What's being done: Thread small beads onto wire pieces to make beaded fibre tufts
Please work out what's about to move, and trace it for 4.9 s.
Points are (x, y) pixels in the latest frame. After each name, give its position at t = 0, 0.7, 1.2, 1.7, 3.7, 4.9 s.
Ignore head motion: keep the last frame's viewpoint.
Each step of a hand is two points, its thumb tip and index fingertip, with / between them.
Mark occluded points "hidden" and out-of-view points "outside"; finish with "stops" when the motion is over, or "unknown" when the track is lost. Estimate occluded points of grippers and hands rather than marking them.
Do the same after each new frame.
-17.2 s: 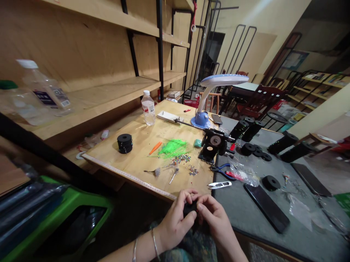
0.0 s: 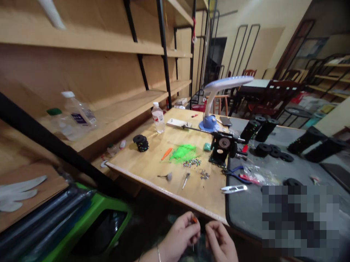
orange-tipped wire bundle with beads: (195, 221) (198, 228) (199, 229) (197, 229) (199, 234) (194, 221)
left hand: (204, 225)/(197, 228) (207, 234)/(199, 235) (207, 237)/(200, 237) (206, 235)/(199, 236) (206, 242)/(201, 242) (198, 223)/(200, 227)

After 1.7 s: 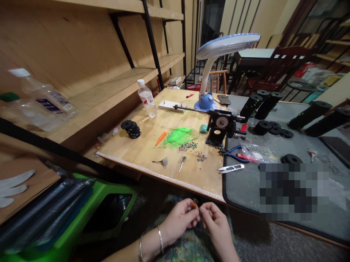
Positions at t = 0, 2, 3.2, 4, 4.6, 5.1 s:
orange-tipped wire bundle with beads: (195, 206) (197, 210) (191, 199) (186, 200) (192, 203) (201, 183)
left hand: (203, 211)/(197, 211) (203, 216)/(198, 216) (195, 201)/(198, 204) (196, 204)/(194, 205) (201, 205)/(200, 212) (200, 185)/(205, 180)
right hand: (201, 206)/(200, 213) (205, 206)/(203, 211) (198, 214)/(201, 221) (206, 215)/(208, 223) (205, 209)/(201, 201) (210, 203)/(209, 210)

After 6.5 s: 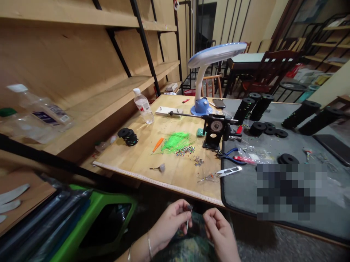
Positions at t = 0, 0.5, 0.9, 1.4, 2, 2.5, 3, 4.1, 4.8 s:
grey wire tuft with white stem: (188, 221) (191, 229) (192, 229) (192, 228) (193, 225) (191, 213) (191, 214) (193, 220) (191, 222)
left hand: (195, 212)/(191, 212) (198, 219)/(194, 220) (196, 220)/(194, 219) (198, 220)/(195, 223) (201, 218)/(196, 220) (197, 214)/(194, 216) (195, 214)/(195, 217) (200, 232)/(197, 219) (198, 224)/(198, 226)
right hand: (205, 212)/(205, 221) (201, 214)/(200, 222) (198, 219)/(198, 227) (200, 217)/(199, 223) (200, 215)/(200, 223) (196, 221)/(200, 233) (196, 220)/(200, 230) (205, 213)/(205, 222) (201, 215)/(202, 224)

